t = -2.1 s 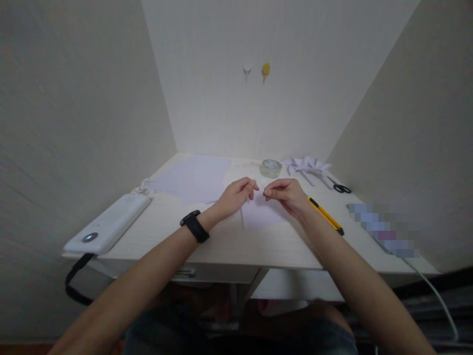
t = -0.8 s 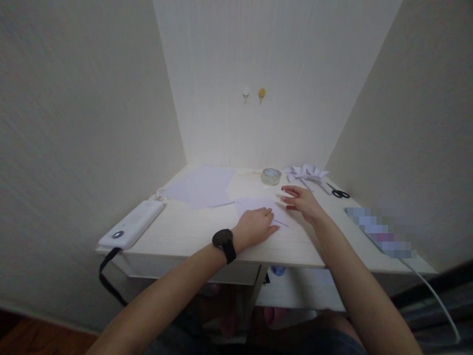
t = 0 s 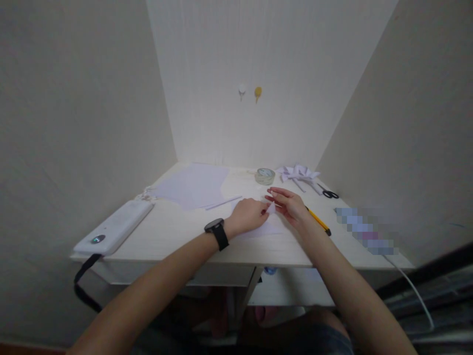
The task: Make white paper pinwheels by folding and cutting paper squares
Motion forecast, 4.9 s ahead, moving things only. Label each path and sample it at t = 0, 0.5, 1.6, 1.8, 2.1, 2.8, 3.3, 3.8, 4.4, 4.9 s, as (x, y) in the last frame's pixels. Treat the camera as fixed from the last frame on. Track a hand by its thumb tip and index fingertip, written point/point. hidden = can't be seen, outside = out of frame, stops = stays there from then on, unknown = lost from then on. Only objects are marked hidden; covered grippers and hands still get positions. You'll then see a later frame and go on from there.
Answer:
left hand: (267, 213)/(265, 215) (265, 209)/(260, 208) (268, 208)/(265, 213) (268, 209)/(265, 214) (266, 208)/(264, 214) (266, 208)/(264, 215) (268, 211)/(267, 216) (267, 212)/(267, 213) (262, 207)/(274, 198) (262, 207)/(269, 201)
right hand: (272, 194)/(272, 189) (272, 200)/(271, 199) (267, 210)/(267, 207) (267, 210)/(267, 208) (267, 211)/(267, 207) (267, 209)/(268, 200) (266, 209)/(266, 205) (269, 209)/(268, 206) (273, 220)/(271, 218) (275, 223)/(273, 216)

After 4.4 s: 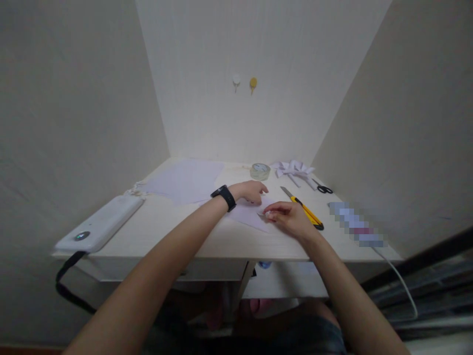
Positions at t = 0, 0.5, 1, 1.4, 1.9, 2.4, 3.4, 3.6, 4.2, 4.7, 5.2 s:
white paper square for a pinwheel: (253, 214) (249, 219) (249, 218) (249, 218) (248, 221) stops
left hand: (256, 202)/(268, 194) (255, 202)/(263, 196) (249, 201)/(255, 199) (248, 204)/(253, 202) (254, 210)/(259, 205) (256, 212)/(260, 206) (257, 208)/(259, 204) (257, 208)/(259, 204) (256, 209)/(259, 202) (256, 212)/(258, 205) (259, 216)/(260, 204)
right hand: (266, 215)/(264, 213) (268, 218)/(267, 212) (270, 213)/(268, 208) (267, 215)/(266, 210) (266, 223)/(264, 214) (263, 224)/(261, 216) (262, 218)/(261, 207) (262, 217)/(262, 207) (262, 219)/(261, 209) (261, 220)/(261, 211) (260, 223)/(262, 213)

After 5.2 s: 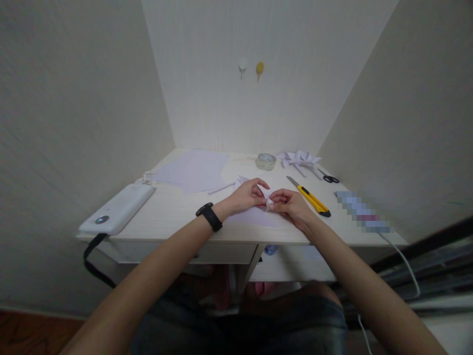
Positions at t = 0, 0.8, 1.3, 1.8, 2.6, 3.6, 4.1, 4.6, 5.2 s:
white paper square for a pinwheel: (257, 209) (257, 208) (252, 199) (253, 198) (252, 199) (262, 197) stops
left hand: (267, 202)/(268, 190) (269, 203)/(267, 186) (244, 183)/(244, 176) (248, 185)/(249, 173) (245, 186)/(244, 175) (259, 191)/(261, 185) (261, 196)/(264, 189) stops
right hand: (268, 208)/(270, 199) (266, 203)/(272, 195) (267, 205)/(267, 188) (264, 209)/(263, 201) (265, 208)/(263, 202) (270, 206)/(270, 202) stops

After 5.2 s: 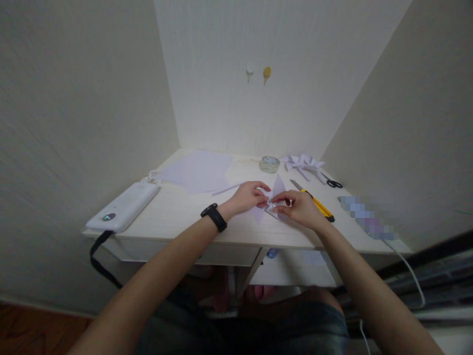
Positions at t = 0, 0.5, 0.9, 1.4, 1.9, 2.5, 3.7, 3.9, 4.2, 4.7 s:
left hand: (268, 200)/(270, 194) (268, 200)/(270, 192) (268, 198)/(265, 188) (267, 200)/(267, 189) (264, 200)/(267, 188) (264, 201)/(264, 190) (274, 208)/(269, 191) (273, 205)/(268, 189) (249, 181)/(246, 175) (256, 185)/(253, 185)
right hand: (274, 208)/(271, 203) (271, 208)/(270, 199) (270, 205)/(269, 196) (269, 207)/(270, 197) (269, 207)/(269, 197) (268, 210)/(268, 199) (271, 206)/(274, 197) (270, 206)/(274, 196) (276, 199)/(280, 191) (275, 202)/(277, 191)

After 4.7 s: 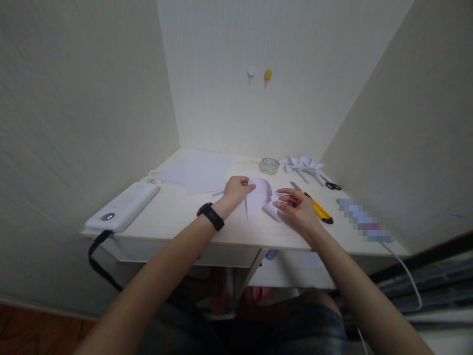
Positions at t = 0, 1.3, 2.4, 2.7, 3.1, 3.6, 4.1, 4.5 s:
white paper square for a pinwheel: (264, 199) (264, 196) (265, 193) (264, 187) (267, 189) stops
left hand: (255, 186)/(253, 186) (255, 183)/(256, 178) (261, 184)/(264, 184) (262, 180)/(262, 177) (261, 185)/(262, 182) (261, 187)/(262, 179) (263, 187)/(262, 178) (262, 189)/(262, 182)
right hand: (274, 204)/(277, 192) (273, 206)/(276, 202) (271, 203)/(271, 201) (269, 194)/(268, 192) (274, 196)/(272, 194) (275, 196)/(272, 194) (272, 196)/(270, 194) (274, 200)/(274, 200)

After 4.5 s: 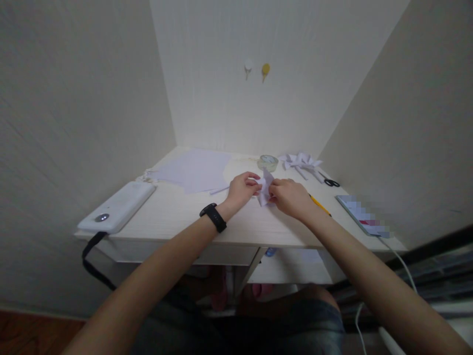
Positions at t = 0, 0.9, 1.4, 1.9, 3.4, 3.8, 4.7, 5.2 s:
white paper square for a pinwheel: (265, 187) (266, 186) (265, 182) (266, 183) (267, 187) (268, 187) (266, 192) (274, 180)
left hand: (261, 187)/(260, 180) (262, 184)/(262, 181) (261, 185)/(261, 174) (260, 185)/(260, 174) (264, 190)/(262, 176) (264, 189)/(263, 178) (263, 187)/(264, 181) (251, 171)/(249, 173)
right hand: (273, 198)/(273, 197) (273, 200)/(269, 197) (269, 193)/(267, 186) (268, 195)/(269, 186) (268, 194)/(270, 187) (268, 194)/(272, 187) (266, 194)/(271, 187) (277, 184)/(282, 178)

